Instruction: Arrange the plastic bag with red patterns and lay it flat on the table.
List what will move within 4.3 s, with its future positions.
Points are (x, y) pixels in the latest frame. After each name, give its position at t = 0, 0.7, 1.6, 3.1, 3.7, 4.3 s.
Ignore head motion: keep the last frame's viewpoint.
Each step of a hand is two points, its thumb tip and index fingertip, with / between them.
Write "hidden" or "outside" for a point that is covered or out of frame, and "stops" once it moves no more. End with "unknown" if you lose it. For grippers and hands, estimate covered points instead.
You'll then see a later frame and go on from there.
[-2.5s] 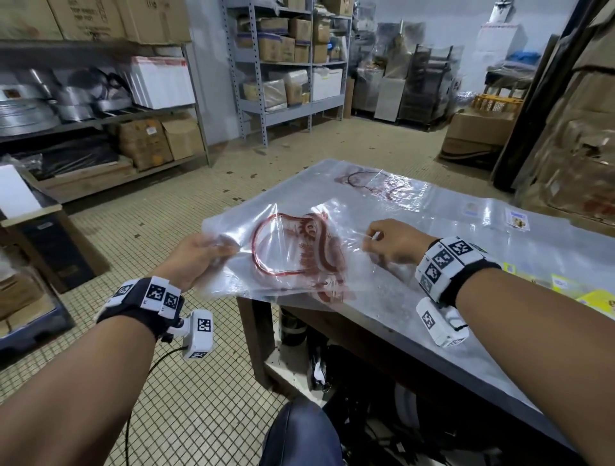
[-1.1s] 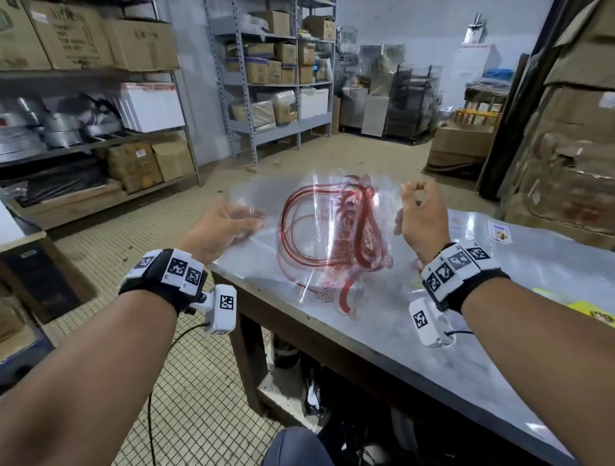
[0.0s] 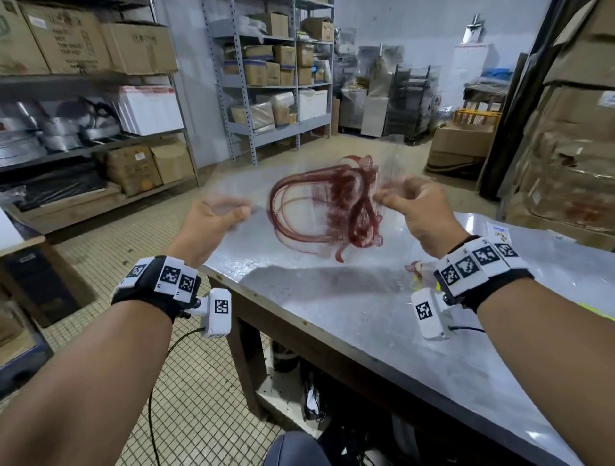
clear plastic bags with red pattern: (315, 208) (306, 232) (356, 165) (359, 202) stops
left hand: (249, 210)/(250, 205) (246, 236)/(247, 229) (307, 158)/(301, 155) (331, 216)/(335, 205) (326, 208)/(324, 206) (326, 207)/(324, 206)
right hand: (374, 196)/(381, 188) (359, 235)/(360, 226) (402, 169)/(413, 157) (364, 221)/(373, 209) (370, 216)/(369, 214) (371, 215)/(369, 217)

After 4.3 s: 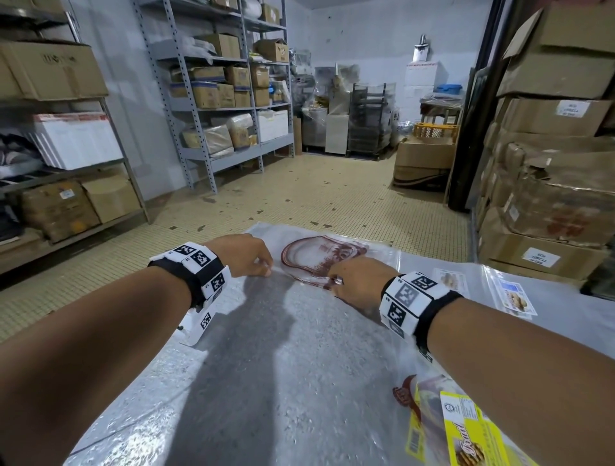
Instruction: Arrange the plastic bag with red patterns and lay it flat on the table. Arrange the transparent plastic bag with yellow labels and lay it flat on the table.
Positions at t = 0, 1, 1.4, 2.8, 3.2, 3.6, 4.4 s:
stack of clear yellow-label bags: hidden (607, 410) (607, 410) (607, 410) (607, 410) (607, 410) (563, 393)
left hand: (270, 271)/(269, 267) (429, 410)/(398, 407) outside outside outside outside outside
right hand: (335, 283)/(333, 282) (602, 356)/outside outside outside outside outside outside

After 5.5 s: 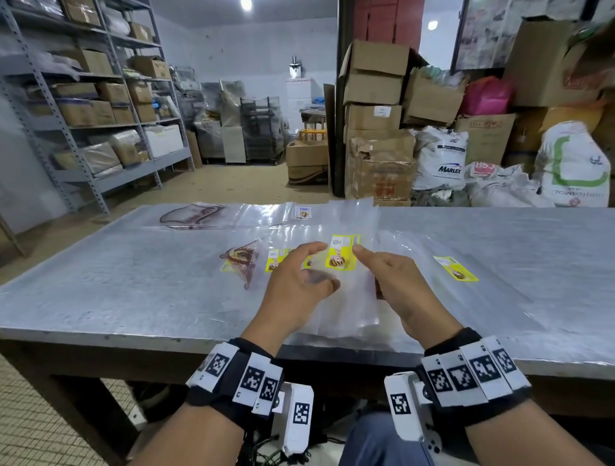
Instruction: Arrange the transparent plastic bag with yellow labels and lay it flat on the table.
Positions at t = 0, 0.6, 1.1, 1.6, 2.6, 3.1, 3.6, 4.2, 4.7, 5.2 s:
stack of clear yellow-label bags: (341, 259) (343, 211) (350, 207) (334, 213) (386, 265) (385, 266) (384, 267) (383, 268) stops
clear bag with yellow label: (277, 258) (277, 258) (277, 258) (277, 258) (277, 258) (277, 258) (296, 270) (304, 258) (304, 254) (309, 254)
clear bag with yellow label: (320, 260) (320, 260) (320, 260) (320, 260) (320, 260) (320, 260) (321, 272) (322, 274) (324, 272) (330, 269)
left hand: (340, 281)/(330, 247) (337, 235)/(330, 221) (335, 215)/(334, 208) (320, 230)/(320, 223) (318, 288)/(295, 281) (314, 280)/(278, 269) (319, 291)/(298, 265) (296, 279)/(272, 262) (302, 269)/(284, 259) (303, 264)/(289, 241)
right hand: (354, 245)/(370, 279) (366, 239)/(365, 241) (365, 193)/(362, 197) (353, 226)/(347, 230) (402, 276)/(400, 258) (402, 278)/(401, 261) stops

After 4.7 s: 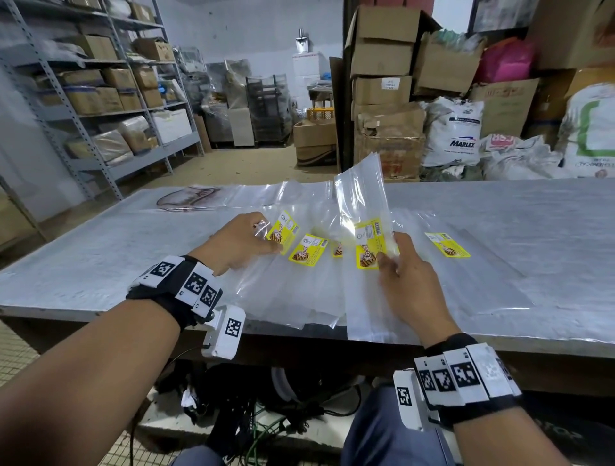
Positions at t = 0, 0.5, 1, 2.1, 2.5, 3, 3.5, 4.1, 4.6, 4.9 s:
stack of clear yellow-label bags: (369, 245) (367, 247) (362, 251) (366, 248) (365, 246) (372, 244) (372, 246) (373, 229) (382, 228) (373, 257)
clear bag with yellow label: (282, 232) (285, 233) (289, 244) (288, 250) (251, 206) (329, 227) (306, 212) hidden hidden hidden
clear bag with yellow label: (308, 250) (316, 246) (320, 249) (320, 259) (289, 207) (363, 229) (369, 233) hidden hidden hidden
left hand: (285, 247)/(267, 238) (286, 242)/(273, 219) (297, 260)/(280, 259) (298, 272)/(283, 256) (266, 231)/(257, 218) (342, 251)/(322, 244) (305, 217)/(294, 225) (366, 236)/(347, 225) (355, 229)/(340, 219) (309, 269)/(283, 257)
right hand: (383, 256)/(384, 240) (382, 257)/(384, 240) (376, 259)/(381, 241) (379, 257)/(384, 248) (380, 255)/(385, 246) (400, 237)/(392, 251) (391, 245)/(391, 249) (401, 232)/(394, 236) (395, 210)/(402, 220) (384, 243)/(395, 250)

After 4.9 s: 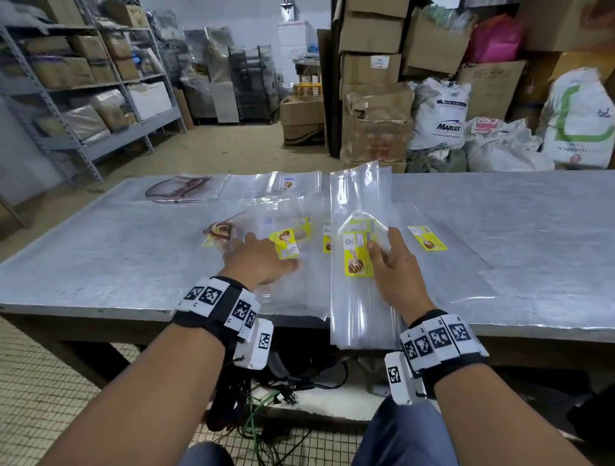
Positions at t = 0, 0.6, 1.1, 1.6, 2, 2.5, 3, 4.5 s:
stack of clear yellow-label bags: (360, 254) (361, 254) (375, 241) (424, 235) (425, 252) (421, 256) (418, 256) (434, 242)
clear bag with yellow label: (284, 244) (297, 247) (341, 204) (432, 218) (434, 243) (430, 246) (425, 249) hidden
clear bag with yellow label: hidden hidden hidden (305, 230) (310, 223) (337, 226) (351, 231) (412, 207)
left hand: (301, 264)/(276, 251) (293, 259)/(271, 247) (334, 218)/(324, 218) (400, 225)/(385, 219) (350, 255)/(320, 249) (337, 251)/(320, 237) (347, 239)/(332, 230) (372, 229)/(381, 228)
right hand: (370, 241)/(380, 248) (372, 242)/(378, 245) (386, 222)/(389, 229) (436, 227)/(437, 226) (435, 248)/(441, 252) (431, 251)/(434, 246) (428, 252)/(432, 248) (439, 237)/(441, 243)

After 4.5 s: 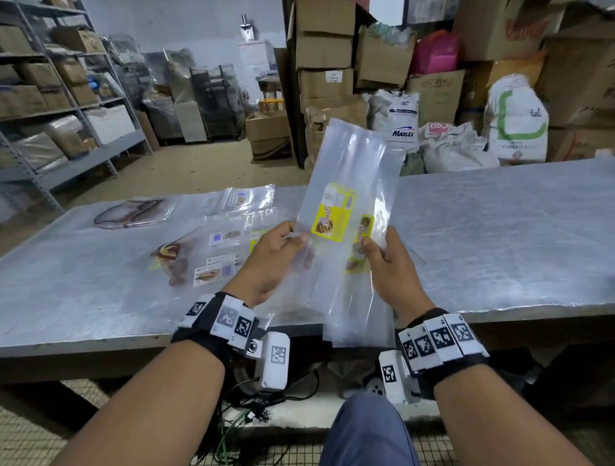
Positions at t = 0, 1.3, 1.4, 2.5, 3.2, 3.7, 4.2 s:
stack of clear yellow-label bags: (363, 244) (490, 203) (489, 200) (401, 229) (403, 236) (365, 233) (347, 241)
clear bag with yellow label: hidden (325, 246) (325, 246) (324, 245) (321, 235) (283, 221) (258, 252)
left hand: (305, 237)/(312, 235) (458, 217)/(454, 204) (460, 212)/(458, 198) (329, 243)/(309, 236) (312, 245)/(297, 240) (277, 228)/(268, 229) (253, 263)/(237, 262)
right hand: (367, 239)/(369, 245) (500, 212)/(494, 205) (501, 210)/(497, 206) (412, 236)/(413, 228) (415, 243)/(418, 231) (375, 239)/(378, 228) (358, 245)/(362, 237)

